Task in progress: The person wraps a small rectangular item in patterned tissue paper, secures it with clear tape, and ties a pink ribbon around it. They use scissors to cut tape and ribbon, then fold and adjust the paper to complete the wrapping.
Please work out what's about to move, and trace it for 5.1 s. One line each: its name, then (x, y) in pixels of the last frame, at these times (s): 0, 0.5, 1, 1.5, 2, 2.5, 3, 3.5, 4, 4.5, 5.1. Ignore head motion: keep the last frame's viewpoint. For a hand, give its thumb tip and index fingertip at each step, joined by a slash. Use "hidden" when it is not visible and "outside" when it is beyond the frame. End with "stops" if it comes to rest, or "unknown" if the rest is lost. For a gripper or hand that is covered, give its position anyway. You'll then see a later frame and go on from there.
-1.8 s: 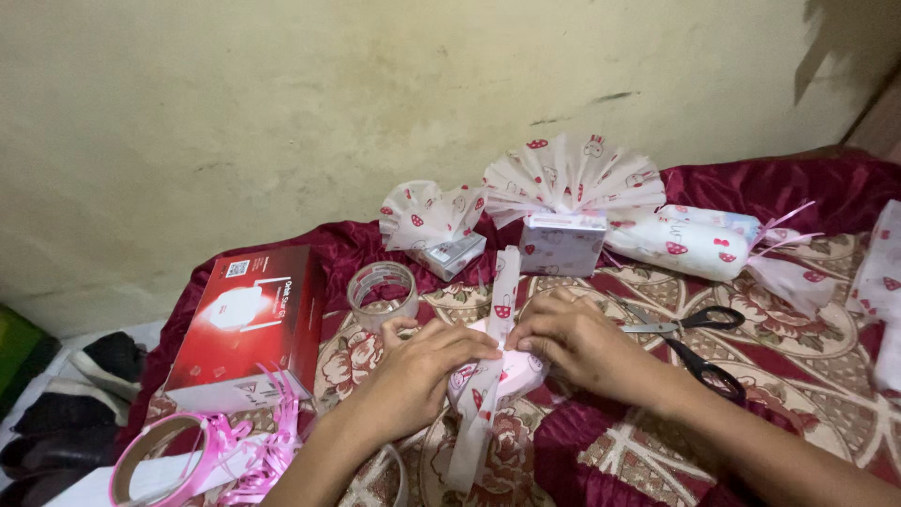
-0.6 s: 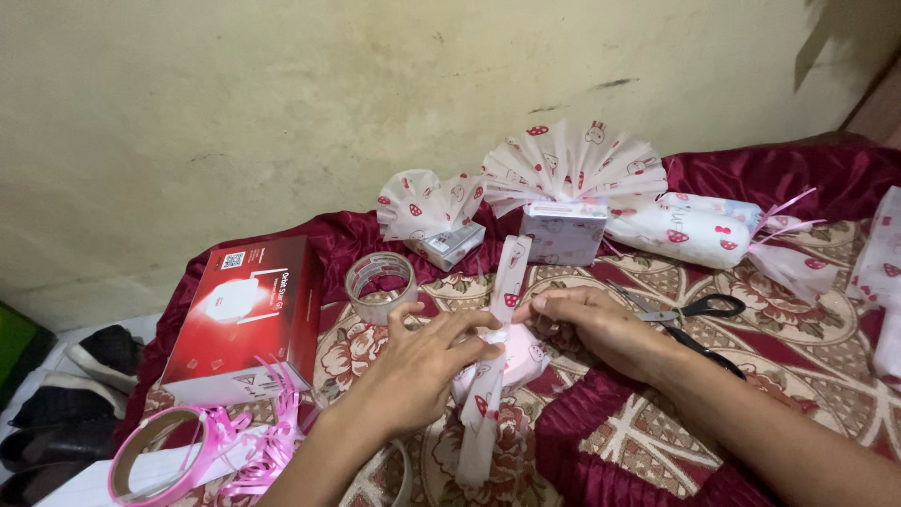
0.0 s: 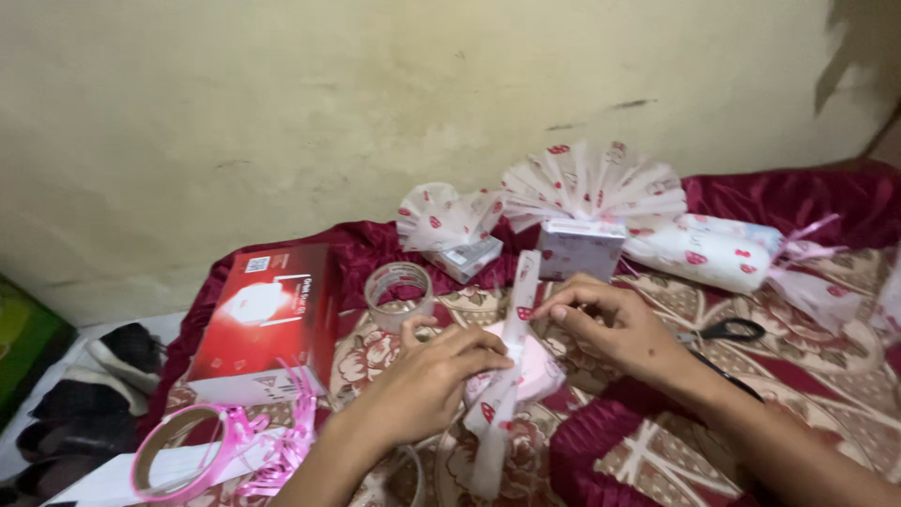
pleated patterned tissue strip: (508, 366) (510, 383) (513, 390) (514, 375) (518, 378) (514, 377) (517, 372) (514, 364) (522, 364) (511, 364) (507, 369)
left hand: (459, 375)/(504, 366) (471, 398)/(512, 373) (466, 396)/(507, 371) (450, 410)/(509, 374) (451, 406)/(502, 374) (450, 403)/(502, 375) (454, 406)/(503, 376) (461, 408)/(501, 371) (448, 410)/(506, 384) (448, 412)/(499, 384) (448, 403)/(505, 379)
right hand: (555, 314)/(538, 319) (345, 312)/(332, 309) (315, 355)/(306, 346) (367, 320)/(368, 322) (515, 358)/(508, 360) (509, 360)/(505, 360) (490, 341)/(450, 331) (495, 349)/(466, 337) (511, 358)/(476, 337) (473, 316)/(448, 302) (545, 377)/(524, 367)

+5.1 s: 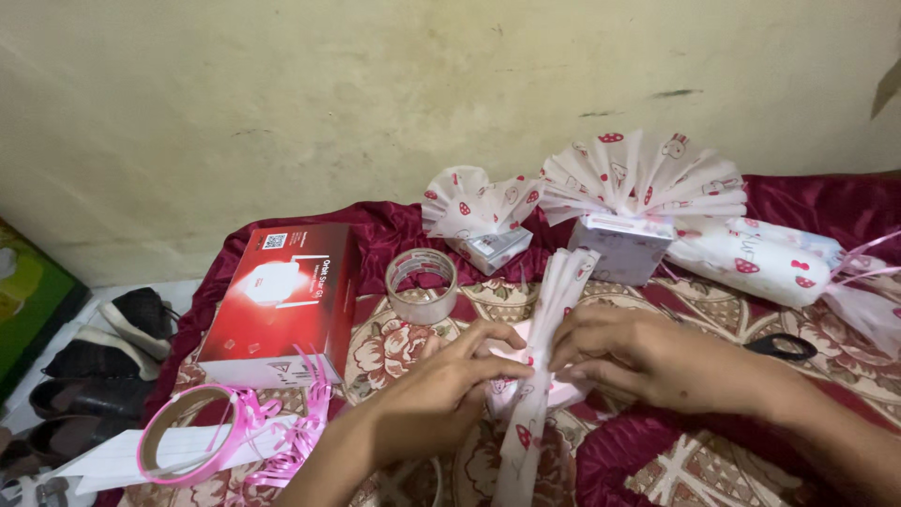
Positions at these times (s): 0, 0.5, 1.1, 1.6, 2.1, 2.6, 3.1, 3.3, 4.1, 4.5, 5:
left hand: (471, 400)/(534, 379) (475, 386)/(516, 362) (477, 385)/(527, 363) (481, 392)/(527, 365) (477, 363)/(524, 358) (497, 393)/(520, 371) (494, 368)/(518, 343) (487, 383)/(513, 359) (476, 383)/(508, 358) (474, 381)/(510, 355) (472, 380)/(494, 353)
right hand: (577, 381)/(554, 368) (576, 384)/(551, 369) (578, 398)/(536, 365) (574, 376)/(526, 362) (560, 359)/(536, 337) (572, 376)/(527, 355) (573, 375)/(532, 356) (572, 369)/(533, 350) (566, 348)/(542, 333) (568, 349)/(541, 336) (582, 347)/(550, 335)

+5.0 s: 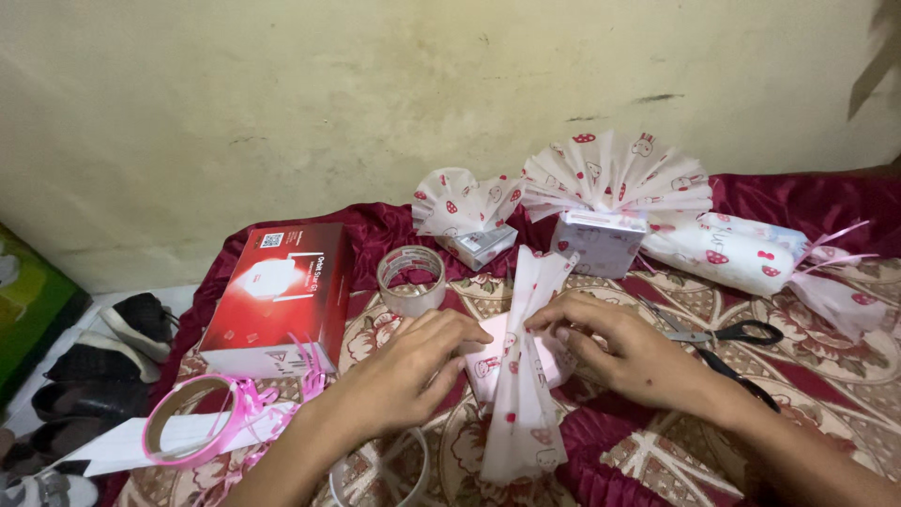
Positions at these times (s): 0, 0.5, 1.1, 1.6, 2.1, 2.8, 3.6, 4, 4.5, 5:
pleated patterned tissue strip: (521, 352) (500, 393) stops
small pink wrapped packet: (514, 361) (486, 385) stops
black-handled scissors: (705, 337) (705, 337) (698, 322) (712, 320) (726, 317) (747, 380) (525, 197) (512, 197) (494, 216) (487, 244)
clear tape roll with printed core: (411, 279) (411, 279) (411, 279) (411, 279) (411, 279) (411, 279) (440, 259) (478, 281) (492, 293) (462, 309)
left hand: (458, 368)/(479, 342) (381, 368)/(405, 347) outside/(374, 485) (208, 428)/(233, 410) (219, 386)/(239, 375) (400, 343)/(418, 333) (406, 289)/(408, 271) (431, 328)/(427, 303) (432, 316)/(435, 296) (472, 356)/(474, 310)
right hand: (562, 337)/(532, 326) (605, 343)/(579, 322) (702, 339)/(693, 312) unknown

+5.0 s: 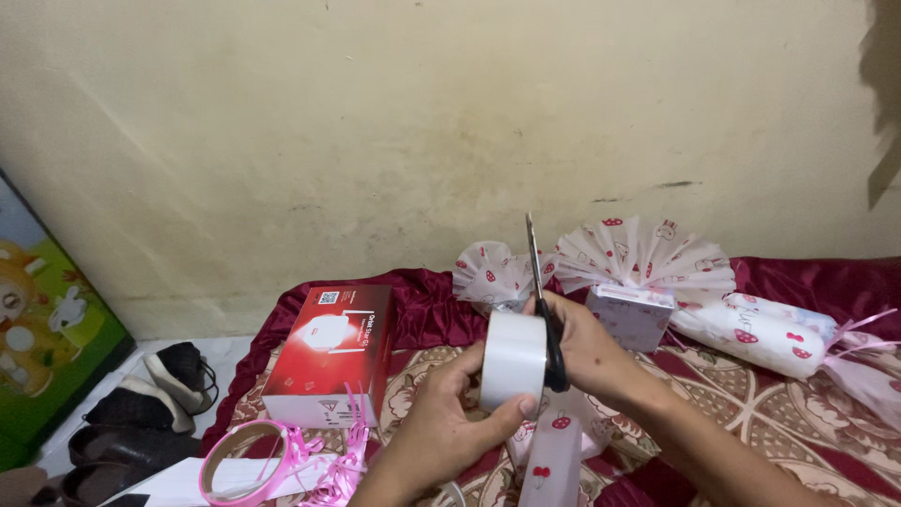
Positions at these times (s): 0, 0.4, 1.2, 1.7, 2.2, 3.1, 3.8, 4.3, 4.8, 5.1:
black-handled scissors: (542, 307) (536, 312) (571, 298) (564, 291) (561, 280) (553, 326) (497, 322) (483, 303) (499, 332) (526, 317)
clear tape roll with printed core: (514, 363) (501, 380) (521, 367) (523, 368) (504, 351) (480, 334) (452, 327) (451, 332) (484, 365) (479, 350)
left hand: (529, 404)/(528, 364) (516, 386)/(524, 396) (517, 416)/(534, 394) (513, 413)/(540, 382) (502, 376)/(527, 335) (496, 362)/(497, 308) (487, 367)/(473, 307) (482, 352)/(473, 329) (512, 380)/(508, 367) (489, 350)/(501, 340)
right hand: (516, 345)/(526, 333) (509, 363)/(519, 337) (527, 351)/(534, 317) (526, 348)/(533, 319) (534, 335)/(534, 302) (571, 319)/(549, 280) (548, 296)/(537, 287) (528, 315)/(513, 266) (509, 349)/(480, 304) (528, 327)/(513, 300)

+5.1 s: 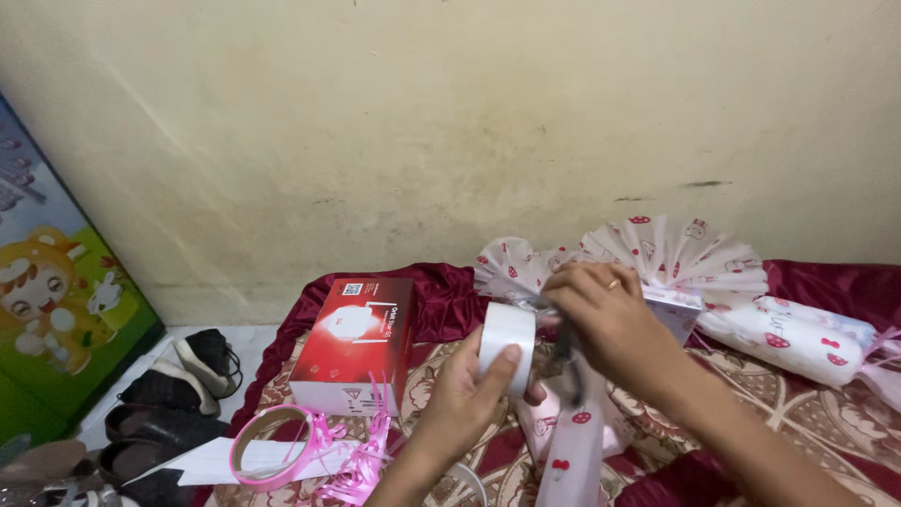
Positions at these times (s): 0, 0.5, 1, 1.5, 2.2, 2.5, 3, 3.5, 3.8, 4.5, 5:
black-handled scissors: (555, 318) (647, 324) (641, 327) (613, 368) (607, 372) (615, 380) (607, 387) (611, 389) stops
clear tape roll with printed core: (507, 349) (509, 344) (516, 340) (504, 335) (509, 343) (511, 348) (515, 359) (518, 365) (520, 369) (519, 377) (523, 379)
left hand: (517, 350)/(528, 341) (503, 346)/(531, 336) (508, 364)/(536, 335) (521, 369)/(523, 320) (527, 377)/(529, 324) (526, 387)/(529, 326) (530, 389)/(533, 330) (531, 392)/(540, 335) (531, 394)/(546, 344) (527, 400)/(549, 357) (527, 400)/(552, 362)
right hand: (556, 328)/(541, 300) (589, 320)/(559, 293) (591, 326)/(561, 298) (588, 372)/(561, 347) (572, 369)/(526, 331) (573, 376)/(524, 335) (571, 379)/(521, 336) (576, 382)/(524, 342) (568, 377)/(523, 345) (564, 383)/(522, 349) (575, 380)/(527, 356)

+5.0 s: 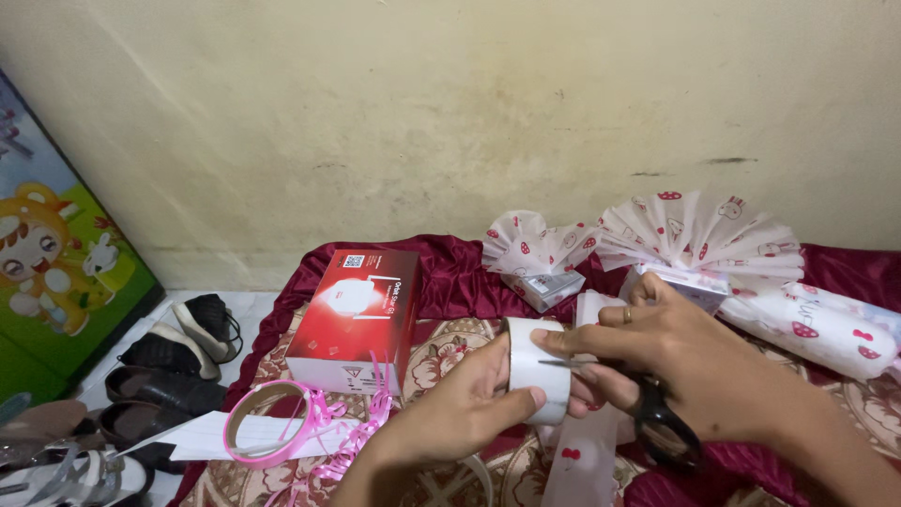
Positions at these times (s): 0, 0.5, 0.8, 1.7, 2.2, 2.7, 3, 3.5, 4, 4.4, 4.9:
black-handled scissors: (638, 382) (632, 391) (631, 394) (632, 397) (620, 384) (599, 395) (598, 395) (588, 387) (611, 386) (600, 396) (607, 380)
clear tape roll with printed core: (536, 369) (533, 373) (536, 376) (535, 376) (533, 362) (527, 354) (526, 354) (530, 362) (524, 349) stops
left hand: (541, 392)/(568, 351) (537, 397)/(564, 354) (544, 398)/(568, 359) (542, 404)/(574, 356) (546, 404)/(566, 351) (543, 399)/(555, 341) (544, 397)/(555, 342) (547, 403)/(563, 368) (545, 386)/(552, 330) stops
right hand: (592, 371)/(540, 343) (590, 380)/(533, 340) (590, 398)/(535, 347) (604, 389)/(540, 342) (570, 379)/(552, 349) (557, 388)/(553, 355) (553, 387)/(556, 358) (564, 360)/(555, 329) (566, 382)/(543, 347) (550, 391)/(541, 356) (563, 381)/(549, 345)

